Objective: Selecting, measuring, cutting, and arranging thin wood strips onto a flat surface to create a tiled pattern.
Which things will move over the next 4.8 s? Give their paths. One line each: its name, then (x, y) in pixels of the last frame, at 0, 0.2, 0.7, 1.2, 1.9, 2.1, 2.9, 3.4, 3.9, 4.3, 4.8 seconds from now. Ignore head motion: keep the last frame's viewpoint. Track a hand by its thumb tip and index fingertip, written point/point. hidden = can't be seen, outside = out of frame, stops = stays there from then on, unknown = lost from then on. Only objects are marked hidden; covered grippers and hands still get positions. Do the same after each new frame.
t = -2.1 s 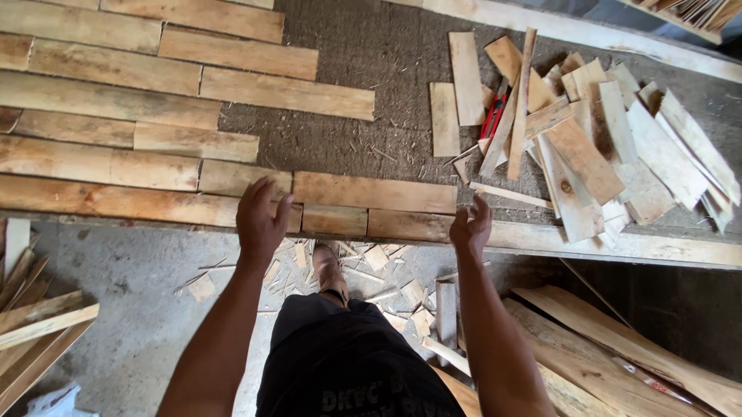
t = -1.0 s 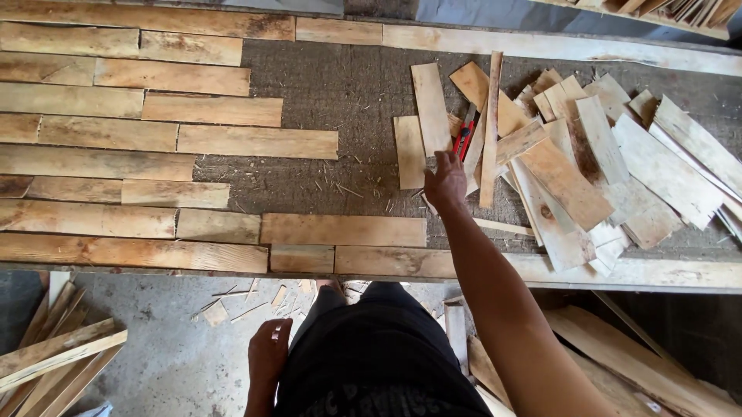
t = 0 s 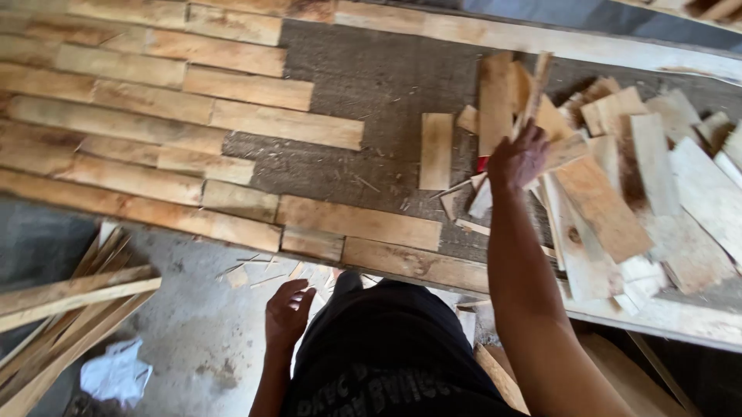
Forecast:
short pale wood strip: (436, 151) (436, 151) (437, 148) (388, 156) (295, 192) (295, 190) (278, 145) (277, 146) (278, 146) (286, 139) (347, 173)
left hand: (313, 290)/(307, 283) (318, 288)/(312, 280) (312, 288)/(307, 282) (261, 248)/(264, 244) (256, 192)/(258, 185) (256, 192)/(258, 187) (220, 163)/(221, 144) (226, 167)/(230, 150) (226, 165)/(230, 151) (226, 168)/(231, 152) (291, 175)/(295, 168)
right hand: (507, 138)/(531, 118) (447, 161)/(474, 140) (425, 185)/(468, 153) (422, 174)/(419, 162) (335, 197)/(341, 192) (336, 202)/(339, 198) (317, 152)/(317, 155) (314, 151)/(317, 154) (314, 153)/(320, 153) (321, 141)/(324, 139) (377, 137)/(379, 130)

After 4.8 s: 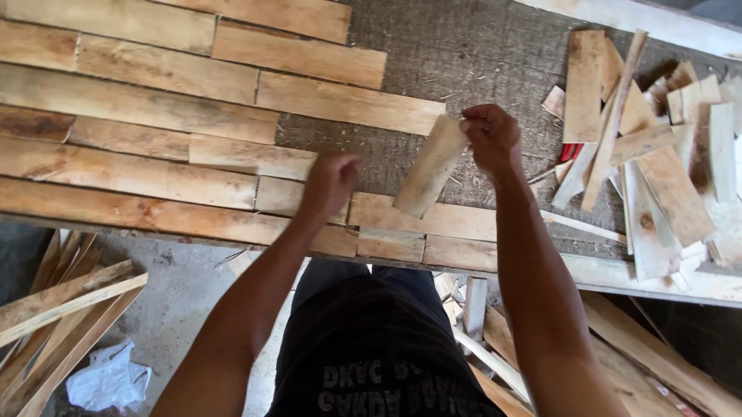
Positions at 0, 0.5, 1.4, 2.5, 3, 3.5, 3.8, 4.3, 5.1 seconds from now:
short pale wood strip: (431, 166) (458, 181) (496, 164) (515, 142) (508, 142) stops
red utility knife: (570, 152) (570, 152) (601, 129) (591, 174) (532, 136) (528, 132) (529, 129) (524, 135) (524, 154)
left hand: (357, 166)/(360, 157) (442, 201)/(437, 186) (474, 186)/(485, 179) (509, 147)/(500, 130) (505, 188)/(516, 152) stops
right hand: (467, 123)/(467, 114) (524, 144)/(526, 138) (602, 168)/(631, 143) (586, 187)/(612, 154) (527, 157)/(544, 122) (523, 160)/(544, 119) (531, 158)/(540, 116) (533, 163)/(533, 130) (528, 183)/(535, 145)

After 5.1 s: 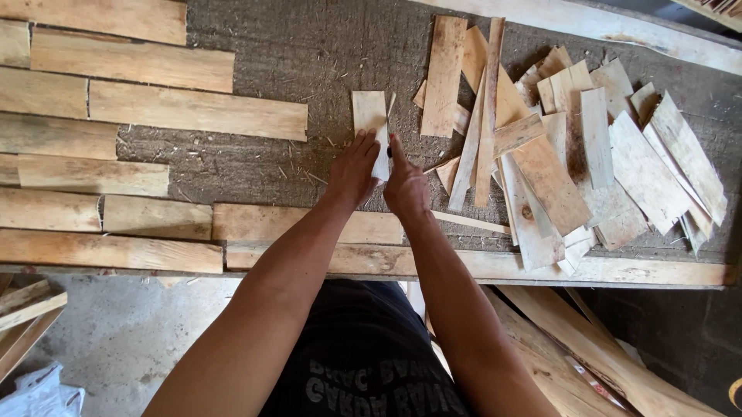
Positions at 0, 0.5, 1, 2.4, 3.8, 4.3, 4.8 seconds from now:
short pale wood strip: (371, 132) (370, 134) (369, 133) (373, 136) (378, 139) (267, 166) (183, 156)
red utility knife: (392, 146) (399, 122) (391, 131) (407, 195) (431, 156) stops
left hand: (377, 183)/(377, 143) (376, 184)/(378, 144) (373, 180)/(377, 142) (369, 179)/(379, 142) (367, 177)/(368, 176) (285, 186)/(289, 189) (172, 151)/(181, 151)
right hand: (397, 177)/(399, 137) (401, 147)/(406, 108) (392, 151)/(397, 118) (412, 217)/(407, 190) (403, 172)/(405, 156) (263, 206)/(259, 178) (202, 186)/(188, 151)

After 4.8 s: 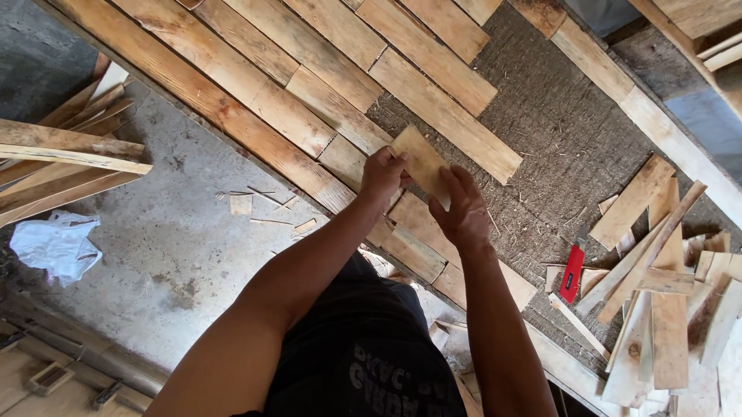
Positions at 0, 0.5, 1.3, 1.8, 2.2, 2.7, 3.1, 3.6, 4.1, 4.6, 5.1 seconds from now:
short pale wood strip: (422, 164) (404, 119) (398, 117) (398, 115) (401, 117) (408, 123) (410, 124) (410, 124) (407, 132) stops
left hand: (406, 152)/(410, 155) (362, 121)/(361, 102) (359, 127)/(363, 105) (359, 126)/(365, 105) (359, 127)/(366, 106) (360, 130)/(368, 105) (359, 131)/(367, 104) (360, 133)/(367, 106) (358, 133)/(365, 106) (376, 206)/(381, 187) (382, 217)/(383, 193)
right hand: (431, 199)/(443, 168) (413, 151)/(424, 122) (411, 150)/(419, 123) (411, 151)/(418, 123) (413, 147)/(426, 125) (440, 152)/(447, 148) (442, 153)/(449, 150) (441, 154)/(449, 150) (453, 164)/(459, 155) (418, 235)/(437, 213) (412, 244)/(435, 222)

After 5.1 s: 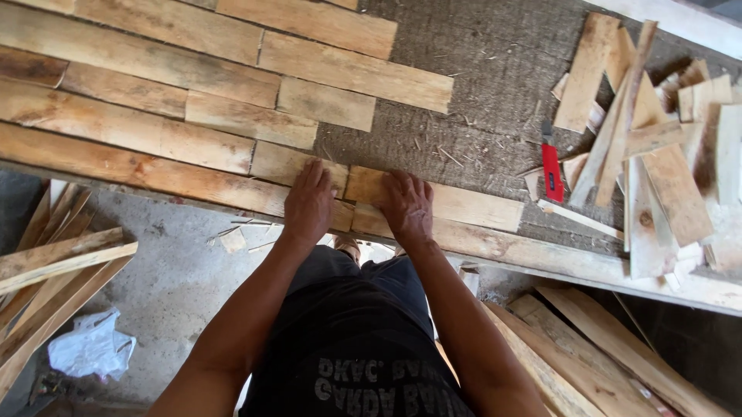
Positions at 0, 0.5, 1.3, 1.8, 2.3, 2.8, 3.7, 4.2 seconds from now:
red utility knife: (552, 169) (552, 169) (552, 169) (552, 169) (552, 169) (552, 169) (538, 165) (526, 161)
long wide orange-brown wood strip: (656, 151) (656, 151) (656, 151) (640, 163) (663, 155) (679, 158) (478, 136) (473, 138)
left hand: (336, 193)/(327, 170) (379, 227)/(366, 195) (491, 236)/(490, 198) (507, 224)/(495, 178) (517, 233)/(502, 178) (528, 222)/(496, 172) (468, 211)/(467, 199) (461, 206)/(459, 194)
right hand: (377, 205)/(387, 175) (477, 237)/(494, 218) (677, 242)/(711, 233) (676, 228)/(727, 206) (732, 251)/(727, 246) (707, 262)/(704, 253) (566, 190)/(584, 172) (554, 180)/(561, 171)

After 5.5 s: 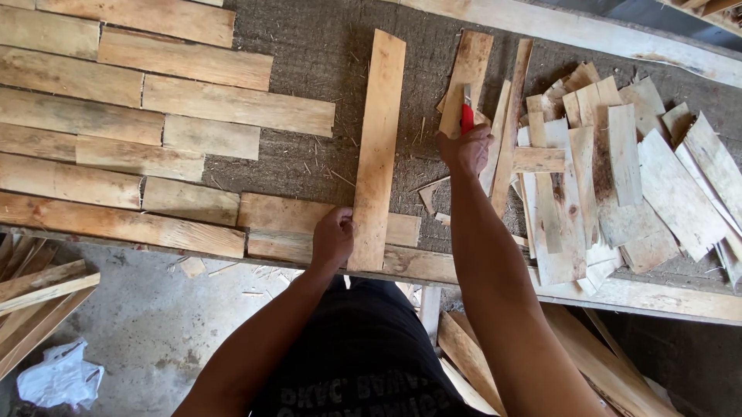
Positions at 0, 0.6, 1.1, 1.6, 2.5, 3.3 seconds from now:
medium-length tan wood strip: (466, 86) (438, 92) (390, 100) stops
red utility knife: (467, 116) (459, 131) (412, 131) stops
left hand: (351, 221)/(353, 214) (353, 195)/(351, 193) (371, 121)/(367, 102) (374, 111)/(373, 90) (374, 111)/(375, 96) (374, 106)/(371, 113)
right hand: (437, 136)/(486, 126) (443, 142)/(447, 143) (395, 139)/(402, 136) (396, 147)/(401, 144) stops

